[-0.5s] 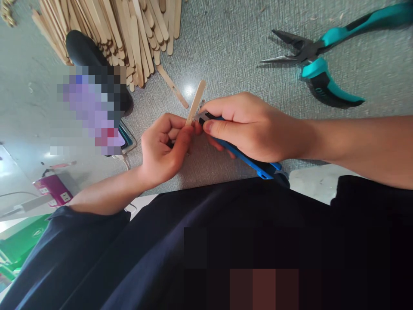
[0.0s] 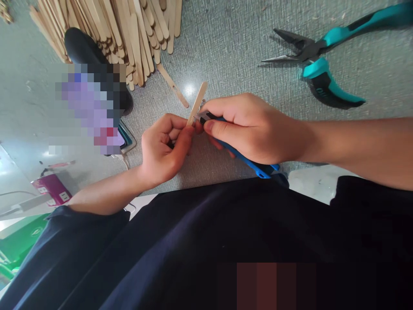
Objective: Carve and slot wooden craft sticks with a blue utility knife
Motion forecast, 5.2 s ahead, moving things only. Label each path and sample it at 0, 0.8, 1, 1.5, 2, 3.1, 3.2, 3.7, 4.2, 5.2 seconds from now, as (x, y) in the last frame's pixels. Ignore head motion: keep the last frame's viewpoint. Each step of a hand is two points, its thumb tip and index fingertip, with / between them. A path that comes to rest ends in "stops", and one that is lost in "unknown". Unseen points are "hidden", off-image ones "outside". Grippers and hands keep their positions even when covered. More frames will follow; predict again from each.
blue utility knife: (244, 155) (242, 153) (242, 153) (240, 149) (240, 152) (271, 98) (246, 112) (229, 127) (234, 127) (259, 117)
wooden craft stick: (195, 108) (196, 110) (197, 110) (199, 115) (197, 116) (196, 117) (197, 118) (197, 123) (199, 132) (200, 132)
left hand: (200, 124)/(193, 136) (197, 126)/(195, 135) (196, 127)/(197, 134) (194, 126)/(193, 135) (192, 126)/(191, 137) (187, 130)/(196, 131) (187, 133)/(195, 133) (187, 137)/(188, 145) (190, 140)/(184, 150) (193, 137)/(184, 150)
right hand: (204, 126)/(223, 137) (205, 125)/(227, 133) (202, 124)/(223, 132) (207, 129)/(220, 136) (203, 132)/(220, 137) (224, 108)/(215, 116) (218, 115)/(212, 115) (204, 142)/(219, 121) (209, 143)/(231, 125) (211, 134)/(224, 127)

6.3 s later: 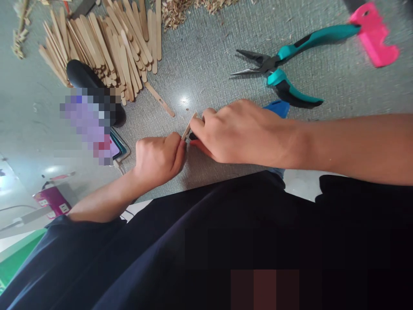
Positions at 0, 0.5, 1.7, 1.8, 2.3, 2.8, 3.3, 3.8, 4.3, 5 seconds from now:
wooden craft stick: (186, 133) (185, 131) (183, 127) (182, 129) (182, 124) (183, 131) (184, 131) (183, 132) (185, 129) (181, 121)
left hand: (182, 141)/(174, 153) (181, 140)/(174, 152) (179, 137)/(171, 151) (176, 133)/(173, 142) (172, 131)/(173, 136) (178, 135)/(178, 137) (178, 135)/(176, 138) (178, 138)/(175, 144) (179, 140)/(178, 145) (173, 133)/(175, 135)
right hand: (198, 133)/(204, 128) (194, 133)/(197, 123) (190, 134)/(202, 126) (190, 133)/(204, 126) (193, 136)/(206, 126) (192, 135)/(207, 126) (192, 135)/(207, 128) (192, 134)/(205, 129) (193, 131)/(202, 126) (192, 139)/(202, 129)

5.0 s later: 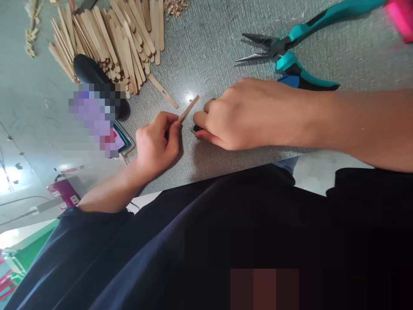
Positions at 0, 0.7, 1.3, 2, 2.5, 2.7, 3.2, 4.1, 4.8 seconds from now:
blue utility knife: (243, 108) (242, 110) (243, 111) (238, 119) (242, 108) (242, 106) (241, 100) (243, 108) (244, 109)
wooden craft stick: (185, 113) (186, 122) stops
left hand: (177, 125)/(179, 128) (179, 128)/(180, 133) (181, 128)/(179, 133) (184, 135)/(183, 138) (181, 128)/(182, 133) (182, 129)/(183, 133) (182, 127)/(183, 131) stops
right hand: (196, 131)/(207, 122) (197, 126)/(208, 117) (196, 125)/(210, 120) (194, 125)/(200, 119) (195, 124)/(204, 118) (194, 126)/(204, 116) (194, 125)/(206, 113) (198, 124)/(208, 117) (197, 124)/(207, 116)

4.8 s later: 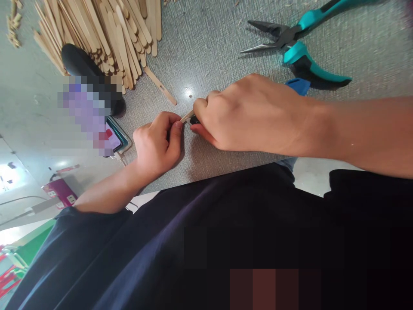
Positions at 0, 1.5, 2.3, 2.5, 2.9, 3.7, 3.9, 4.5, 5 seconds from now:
blue utility knife: (247, 105) (247, 100) (229, 93) (228, 87) (222, 97) (233, 114) (233, 114) (237, 113) hidden
wooden craft stick: (185, 118) (187, 118) (198, 129) (198, 126) (188, 121) (192, 118) stops
left hand: (178, 123)/(180, 128) (181, 124)/(179, 131) (193, 137)/(187, 135) (188, 134)/(184, 141) (203, 150)/(190, 144) (222, 177)/(198, 139) (221, 174)/(199, 138) (214, 170)/(200, 134) (212, 167)/(201, 134)
right hand: (197, 121)/(206, 113) (194, 120)/(203, 112) (204, 105)/(198, 93) (203, 97)/(197, 91) (204, 105)/(203, 104) (207, 120)/(214, 115) stops

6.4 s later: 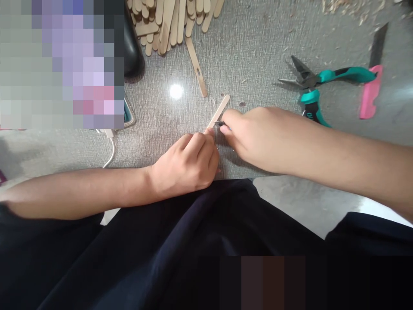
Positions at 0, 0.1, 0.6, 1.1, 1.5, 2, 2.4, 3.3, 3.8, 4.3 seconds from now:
blue utility knife: (245, 133) (247, 133) (245, 132) (245, 133) (246, 116) (247, 126) (237, 124) (233, 123) (238, 111) (235, 124)
wooden craft stick: (216, 117) (216, 117) (213, 118) (214, 118) (222, 95) (214, 93) (212, 93) (211, 92) (212, 93) (217, 112)
left hand: (222, 166)/(212, 142) (218, 161)/(211, 142) (212, 156)/(208, 146) (220, 161)/(207, 153) (212, 132)/(207, 121) (212, 112)/(206, 124) (205, 114)/(201, 128) (206, 110)/(202, 122) (206, 114)/(200, 126) (210, 128)/(203, 139)
right hand: (220, 131)/(222, 130) (222, 130)/(222, 130) (225, 128)/(224, 131) (232, 135)/(228, 138) (234, 118)/(235, 117) (219, 110)/(228, 133) (216, 124)/(207, 119) (219, 120)/(213, 115) (223, 111)/(214, 100) (226, 120)/(211, 114)

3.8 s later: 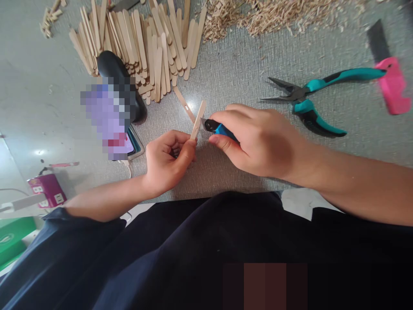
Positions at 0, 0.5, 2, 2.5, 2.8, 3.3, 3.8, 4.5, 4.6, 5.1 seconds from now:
blue utility knife: (226, 133) (225, 144) (242, 138) (243, 135) (245, 132) (248, 129) (233, 137) stops
wooden craft stick: (197, 125) (206, 137) (205, 132) stops
left hand: (195, 141)/(192, 150) (202, 151)/(197, 160) (198, 146)/(199, 153) (198, 143)/(198, 153) (198, 141)/(198, 153) (201, 140)/(195, 153) (198, 142)/(189, 154) (195, 141)/(188, 153) (199, 139)/(188, 153) (195, 142)/(191, 154)
right hand: (210, 137)/(206, 125) (215, 142)/(204, 138) (208, 143)/(220, 139) (207, 143)/(219, 138) (203, 143)/(217, 137) (199, 141)/(221, 135) (197, 146)/(224, 132) (202, 147)/(229, 130) (200, 148)/(228, 129) (200, 144)/(228, 129)

